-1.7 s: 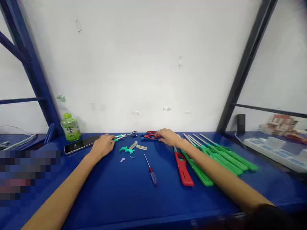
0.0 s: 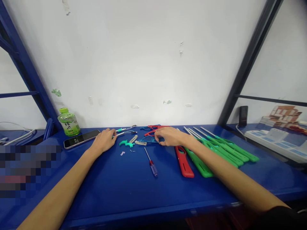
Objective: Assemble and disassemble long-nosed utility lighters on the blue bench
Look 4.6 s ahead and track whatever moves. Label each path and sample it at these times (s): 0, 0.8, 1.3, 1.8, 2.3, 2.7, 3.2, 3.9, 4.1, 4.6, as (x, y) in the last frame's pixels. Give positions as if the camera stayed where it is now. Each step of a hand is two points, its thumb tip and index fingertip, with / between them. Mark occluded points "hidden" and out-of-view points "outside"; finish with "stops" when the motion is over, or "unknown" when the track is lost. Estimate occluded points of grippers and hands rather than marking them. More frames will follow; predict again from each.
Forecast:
blue lighter casing half: hidden hidden (140, 118) (136, 158) (157, 168) (149, 193) (153, 194) stops
metal lighter nozzle tube with wires: (121, 134) (119, 134) (118, 134) (117, 131) (112, 126) (105, 184) (111, 200) (115, 200) stops
small purple-handled screwdriver: (151, 164) (151, 164) (151, 164) (156, 158) (161, 153) (165, 152) stops
right hand: (157, 145)/(154, 140) (145, 132)/(144, 129) (136, 120)/(135, 115) (132, 170)/(131, 158) (151, 177)/(151, 168) (142, 206)/(139, 188) (147, 206)/(141, 179) (145, 204)/(141, 192) (146, 203)/(141, 192) (146, 202)/(137, 193)

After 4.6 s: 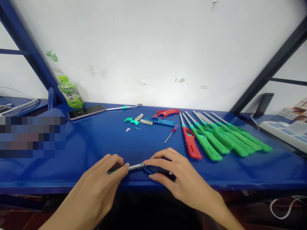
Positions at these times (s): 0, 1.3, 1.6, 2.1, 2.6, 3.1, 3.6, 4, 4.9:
metal lighter nozzle tube with wires: (121, 169) (113, 168) (114, 167) (114, 168) (115, 167) (116, 168) (117, 166) stops
left hand: (122, 173)/(128, 179) (131, 166)/(139, 165) (131, 165)/(139, 164) (137, 164)/(140, 164) (140, 163)/(141, 165) (147, 160)/(142, 166) (148, 159)/(146, 164) (148, 160)/(147, 160) (135, 121)/(133, 119)
right hand: (151, 175)/(142, 166) (160, 172)/(160, 172) (161, 168)/(161, 170) stops

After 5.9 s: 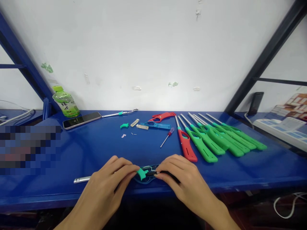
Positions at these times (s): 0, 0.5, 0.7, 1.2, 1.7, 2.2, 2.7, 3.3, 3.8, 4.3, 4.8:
metal lighter nozzle tube with wires: (110, 174) (110, 176) (110, 177) (111, 176) (110, 178) (109, 178) (107, 180) (107, 181) (106, 183) stops
left hand: (134, 170)/(141, 171) (133, 172)/(143, 171) (133, 170)/(141, 171) (134, 175)/(144, 172) (132, 174)/(143, 172) (137, 174)/(143, 174) (126, 175)/(142, 173) (125, 175)/(141, 174) (123, 176)/(143, 173) (121, 177)/(141, 173) (119, 178)/(140, 173)

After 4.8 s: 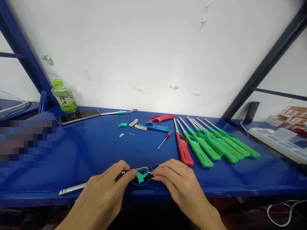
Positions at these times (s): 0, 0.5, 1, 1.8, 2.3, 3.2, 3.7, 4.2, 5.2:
left hand: (115, 178)/(137, 174) (119, 174)/(138, 173) (124, 175)/(139, 174) (121, 175)/(139, 172) (122, 176)/(139, 172) (119, 181)/(141, 173) (120, 179)/(141, 172) stops

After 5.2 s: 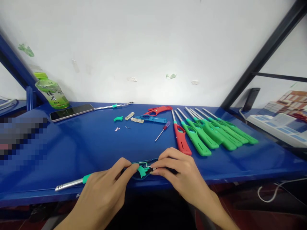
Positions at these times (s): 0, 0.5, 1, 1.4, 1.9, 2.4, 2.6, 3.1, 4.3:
left hand: (117, 173)/(138, 166) (114, 170)/(137, 163) (119, 167)/(136, 162) (118, 168)/(137, 161) (117, 171)/(137, 163) (138, 176)/(140, 166) (135, 174)/(142, 165) (119, 179)/(145, 166) (119, 180)/(146, 166)
right hand: (153, 169)/(149, 168) (152, 169)/(148, 168) (152, 168)/(148, 167) (153, 167)/(150, 167) (154, 168)/(149, 168) (159, 171)/(150, 167) stops

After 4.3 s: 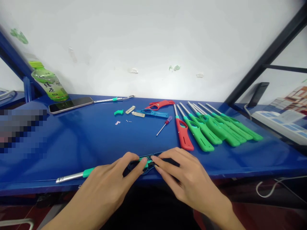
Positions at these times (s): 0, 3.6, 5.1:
metal lighter nozzle tube with wires: (97, 171) (95, 171) (103, 166)
left hand: (119, 173)/(147, 161) (119, 166)/(131, 156) (114, 163)/(128, 162)
right hand: (160, 168)/(151, 160) (150, 169)/(148, 161) (153, 164)/(147, 162)

